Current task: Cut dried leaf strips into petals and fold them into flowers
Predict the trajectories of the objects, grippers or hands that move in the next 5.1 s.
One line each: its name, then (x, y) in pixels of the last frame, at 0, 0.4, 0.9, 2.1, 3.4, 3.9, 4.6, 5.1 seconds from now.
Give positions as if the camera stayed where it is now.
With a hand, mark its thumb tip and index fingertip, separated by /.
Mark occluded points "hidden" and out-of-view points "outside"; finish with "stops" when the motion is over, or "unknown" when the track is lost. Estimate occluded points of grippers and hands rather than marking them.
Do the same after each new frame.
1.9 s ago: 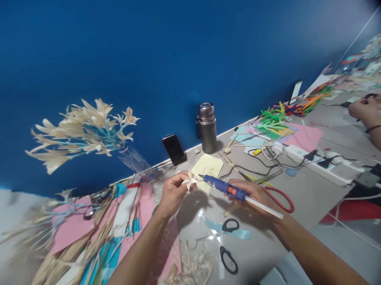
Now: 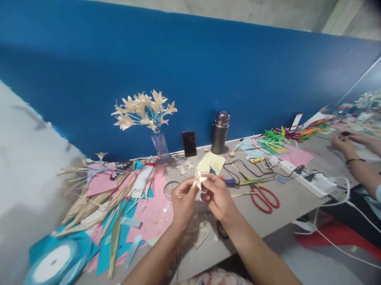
small cream dried-leaf flower: (199, 180) (198, 186) (202, 193) (209, 208) (197, 204) (201, 209) (200, 205) (193, 192)
left hand: (200, 182)/(201, 183) (193, 185)/(198, 185) (194, 190)/(199, 190) (203, 203)/(206, 207) (192, 199)/(198, 202) (195, 206)/(203, 209) (196, 204)/(203, 206) (193, 193)/(195, 195)
right hand: (202, 179)/(205, 181) (197, 182)/(198, 179) (208, 173)/(208, 176) (212, 199)/(210, 204) (207, 192)/(203, 193) (204, 202)/(208, 207) (209, 195)/(208, 201) (199, 199)/(202, 201)

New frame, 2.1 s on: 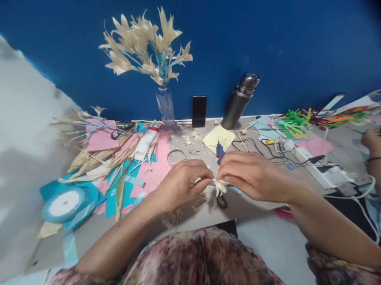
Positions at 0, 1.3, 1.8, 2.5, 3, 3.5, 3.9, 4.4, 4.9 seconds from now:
small cream dried-leaf flower: (218, 185) (206, 179) (210, 186) (209, 181) (201, 166) (207, 167) (210, 168) (210, 171) (203, 165)
left hand: (211, 179)/(214, 184) (201, 174)/(206, 178) (203, 181)/(211, 186) (203, 179)/(211, 182) (201, 167)/(202, 169) (198, 170)/(206, 166) (202, 170)/(208, 165) (201, 168)/(202, 170) (198, 166)/(194, 173)
right hand: (224, 178)/(220, 182) (221, 169)/(214, 169) (215, 179)/(219, 186) (221, 173)/(217, 178) (207, 174)/(210, 176) (212, 166)/(212, 174) (217, 162)/(216, 174) (214, 166)/(214, 175) (217, 158)/(210, 167)

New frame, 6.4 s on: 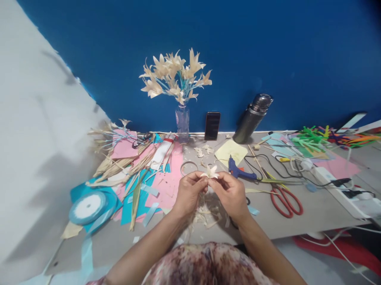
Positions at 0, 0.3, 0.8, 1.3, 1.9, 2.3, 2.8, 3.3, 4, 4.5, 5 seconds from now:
small cream dried-leaf flower: (211, 173) (208, 174) (209, 173) (205, 174) (206, 171) (204, 162) (204, 174) (235, 157) (232, 162) (237, 163) (233, 169)
left hand: (210, 179)/(206, 180) (207, 178)/(204, 177) (209, 177)/(205, 181) (207, 177)/(201, 181) (206, 176)/(201, 179) (205, 170)/(198, 172) (203, 176)/(198, 178) (191, 167)/(194, 175) (189, 171)/(183, 187) unknown
right hand: (210, 180)/(211, 185) (218, 183)/(219, 186) (232, 200)/(231, 203) (246, 219)/(244, 220) (243, 219)/(241, 219) (244, 207)/(241, 210) (207, 173)/(208, 171) (234, 155)/(240, 157) (239, 159)/(235, 161) (242, 159)/(239, 161) (240, 165)/(236, 167)

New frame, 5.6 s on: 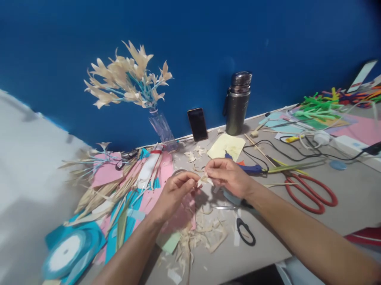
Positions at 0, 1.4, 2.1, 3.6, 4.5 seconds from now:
small cream dried-leaf flower: (204, 179) (196, 174) (197, 180) (191, 176) (219, 154)
left hand: (196, 181)/(199, 183) (196, 180)/(193, 184) (199, 185)/(198, 185) (194, 179)/(191, 179) (209, 196)/(203, 215)
right hand: (205, 172)/(208, 177) (198, 178)/(202, 179) (200, 180)/(201, 180) (197, 177)/(202, 182) (220, 157)/(227, 157)

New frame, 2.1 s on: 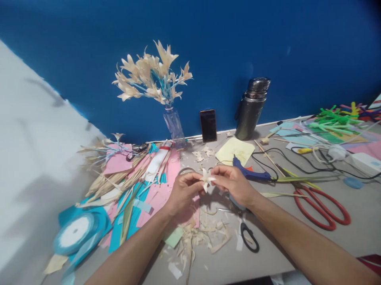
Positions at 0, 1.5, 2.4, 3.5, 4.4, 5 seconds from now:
small cream dried-leaf flower: (206, 179) (200, 174) (231, 156) (268, 134) (213, 165) (162, 211)
left hand: (209, 184)/(207, 184) (204, 178)/(200, 177) (219, 196)/(210, 214) (138, 205)/(139, 223) (205, 168)/(208, 167) (167, 217)/(164, 227)
right hand: (210, 179)/(210, 180) (207, 176)/(210, 181) (233, 158)/(239, 160) (263, 135)/(263, 137) (216, 161)/(219, 166) (223, 182)/(231, 192)

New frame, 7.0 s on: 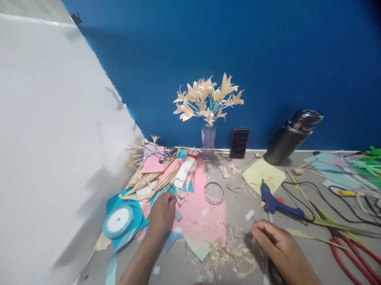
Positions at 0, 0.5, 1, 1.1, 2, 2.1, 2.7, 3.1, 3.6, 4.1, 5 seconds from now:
small cream dried-leaf flower: (177, 198) (209, 213) (218, 194) (220, 193) (228, 200) (228, 197) (228, 197) (215, 191) (212, 191) (211, 191) (209, 192)
left hand: (172, 201)/(175, 204) (222, 221)/(210, 222) (227, 206)/(218, 206) (233, 205)/(225, 203) (230, 206)/(227, 218) (229, 205)/(229, 212) (233, 207)/(229, 210) (222, 200)/(220, 200) (220, 200)/(216, 200) stops
right hand: (253, 228)/(257, 244) (233, 191)/(226, 187) (283, 189)/(270, 191) (257, 198)/(247, 202) (231, 202)/(235, 212) (231, 201)/(235, 213) (233, 206)/(234, 215) (249, 203)/(237, 213) (229, 223)/(230, 247) (230, 225)/(231, 250) (228, 224)/(230, 252)

